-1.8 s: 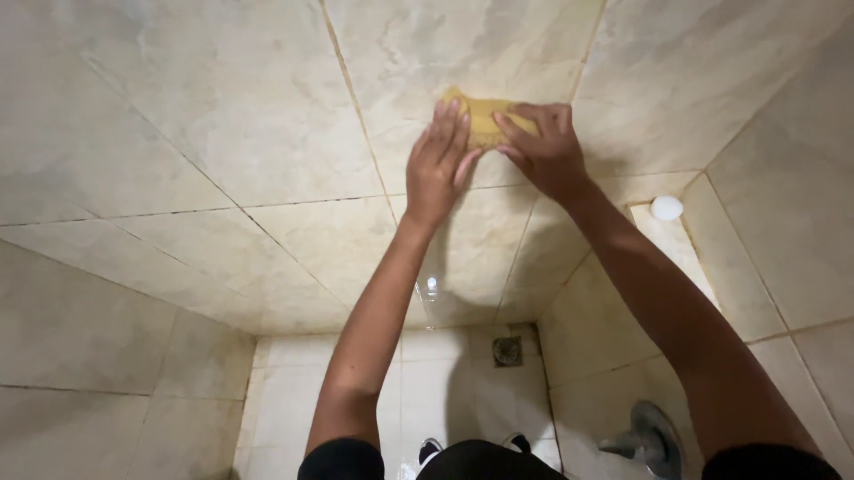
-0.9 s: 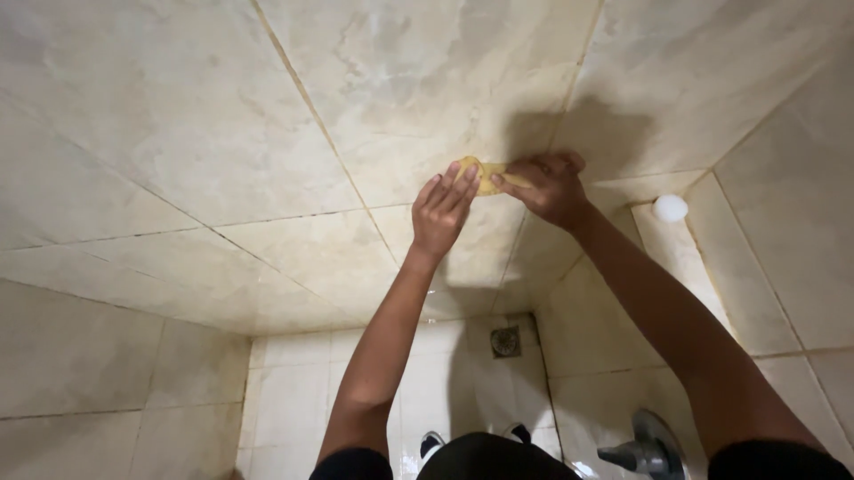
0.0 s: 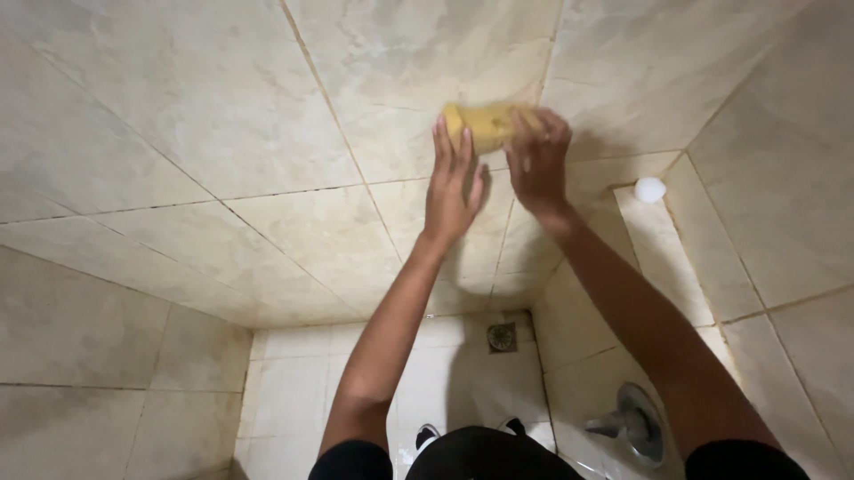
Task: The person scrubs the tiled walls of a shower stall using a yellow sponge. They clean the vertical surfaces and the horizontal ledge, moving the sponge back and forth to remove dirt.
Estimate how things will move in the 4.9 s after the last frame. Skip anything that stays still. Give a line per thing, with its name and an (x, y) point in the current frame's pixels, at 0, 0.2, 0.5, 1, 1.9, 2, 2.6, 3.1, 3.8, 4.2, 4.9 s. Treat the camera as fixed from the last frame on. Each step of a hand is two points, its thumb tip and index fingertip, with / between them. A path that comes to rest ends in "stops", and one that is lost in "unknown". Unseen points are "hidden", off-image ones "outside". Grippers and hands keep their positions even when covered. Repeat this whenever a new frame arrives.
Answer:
yellow sponge: (490, 125) (502, 84) (500, 137) (509, 179) (570, 170) (571, 174) (638, 123) (593, 183) (602, 134) (568, 184) (545, 143)
left hand: (482, 169)/(467, 125) (491, 132)/(472, 82) (494, 172)/(472, 135) (500, 216)/(485, 182) (560, 206)/(545, 170) (563, 214)/(548, 178) (625, 176)/(620, 126) (580, 227)/(570, 187) (587, 177)/(573, 132) (555, 222)/(544, 187) (540, 177)/(521, 138)
right hand: (507, 146)/(514, 112) (517, 113)/(528, 71) (501, 158)/(514, 123) (516, 195)/(518, 171) (578, 183)/(580, 161) (582, 188)/(582, 168) (640, 143)/(659, 116) (604, 197)/(606, 175) (608, 152)/(622, 122) (580, 200)/(580, 179) (558, 164)/(571, 134)

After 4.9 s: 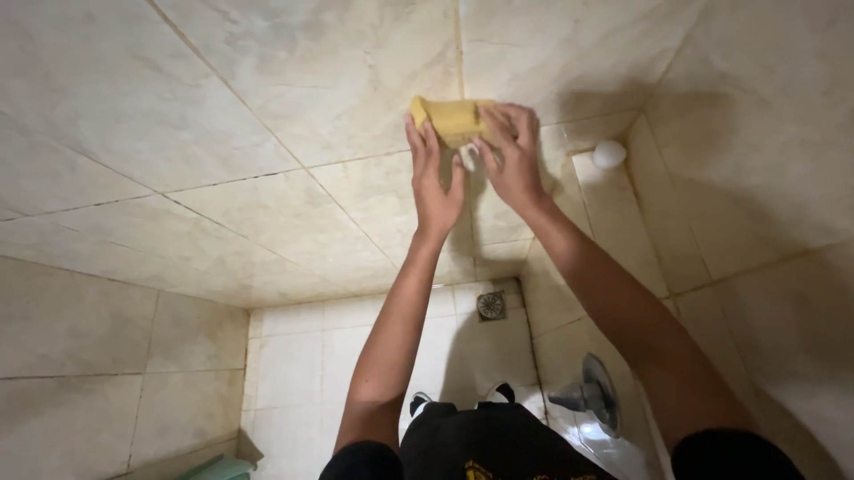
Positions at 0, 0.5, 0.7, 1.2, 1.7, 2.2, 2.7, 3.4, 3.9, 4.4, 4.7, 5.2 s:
yellow sponge: (456, 120) (449, 173) (440, 163) (409, 136) (395, 184) (312, 153) (328, 201) (198, 175) (201, 204) (63, 170) (111, 197) (117, 197)
left hand: (456, 158)/(427, 117) (443, 207)/(421, 175) (435, 199)/(410, 161) (406, 174)/(374, 137) (394, 225)/(370, 187) (315, 195)/(274, 153) (323, 237)/(303, 200) (215, 203)/(165, 172) (221, 236)/(177, 205) (90, 196)/(10, 171) (124, 218)/(78, 199) (129, 212)/(106, 198)
right hand: (477, 141)/(483, 108) (466, 186)/(462, 164) (463, 173)/(460, 152) (432, 154)/(425, 128) (417, 192)/(406, 174) (343, 160)/(333, 140) (349, 204)/(340, 190) (225, 192)/(209, 173) (225, 211)/(208, 197) (100, 179)/(72, 155) (137, 204)/(114, 192) (132, 200)/(123, 198)

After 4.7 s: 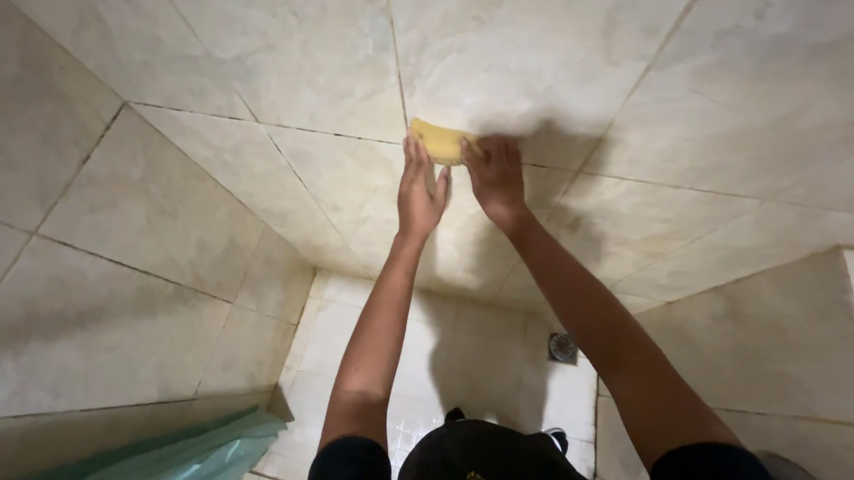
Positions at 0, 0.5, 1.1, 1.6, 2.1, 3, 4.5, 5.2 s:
yellow sponge: (448, 144) (441, 145) (467, 137) (526, 20) (511, 158) (688, 99) (743, 216) outside
left hand: (445, 169)/(416, 135) (434, 162)/(422, 141) (461, 170)/(430, 123) (505, 68)/outside (494, 191)/(479, 145) (648, 141)/(649, 85) (701, 250)/(704, 206) outside
right hand: (465, 160)/(462, 141) (461, 153)/(458, 149) (489, 154)/(485, 128) (557, 49)/(560, 3) (531, 175)/(530, 149) (708, 130)/(728, 91) (766, 231)/(770, 214) outside

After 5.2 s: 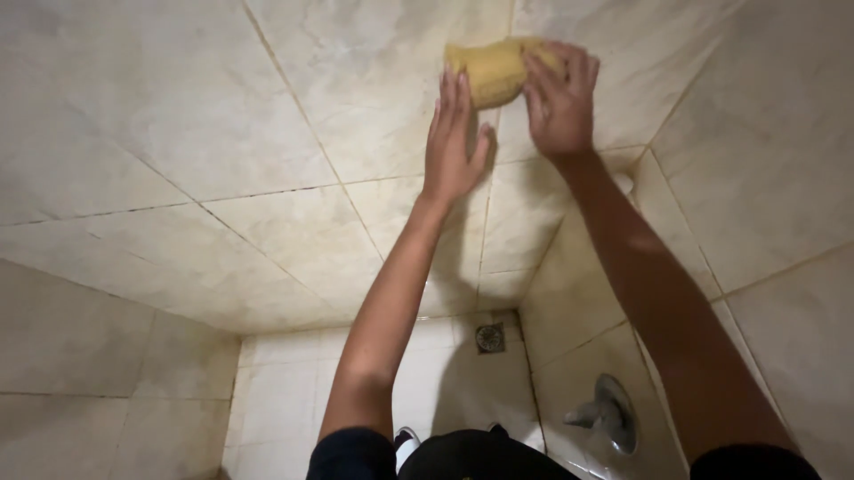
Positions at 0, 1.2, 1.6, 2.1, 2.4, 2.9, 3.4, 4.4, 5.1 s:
yellow sponge: (499, 71) (509, 102) (498, 165) (519, 118) (538, 51) (519, 157) (550, 94) (542, 169) (551, 140)
left hand: (487, 127)/(462, 73) (498, 144)/(477, 96) (491, 203)/(476, 164) (508, 163)/(490, 113) (521, 107)/(502, 49) (506, 201)/(498, 161) (537, 147)/(523, 93) (531, 214)/(524, 169) (541, 183)/(533, 135)
right hand: (529, 89)/(524, 52) (534, 119)/(528, 89) (521, 179)/(509, 161) (545, 128)/(539, 103) (566, 69)/(565, 30) (543, 170)/(531, 150) (576, 113)/(576, 79) (566, 179)/(555, 161) (564, 164)/(567, 115)

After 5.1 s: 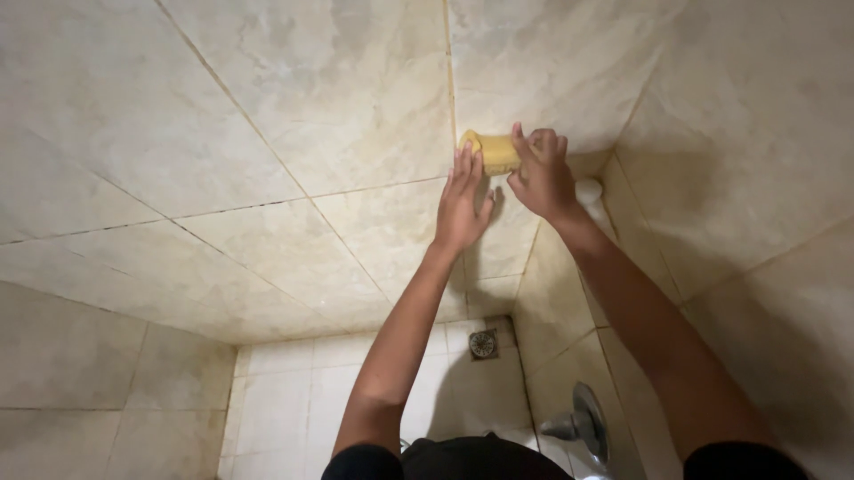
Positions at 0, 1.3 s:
yellow sponge: (498, 152) (498, 176)
left hand: (490, 195)/(477, 148) (490, 217)/(478, 173)
right hand: (515, 175)/(511, 128) (509, 193)/(501, 170)

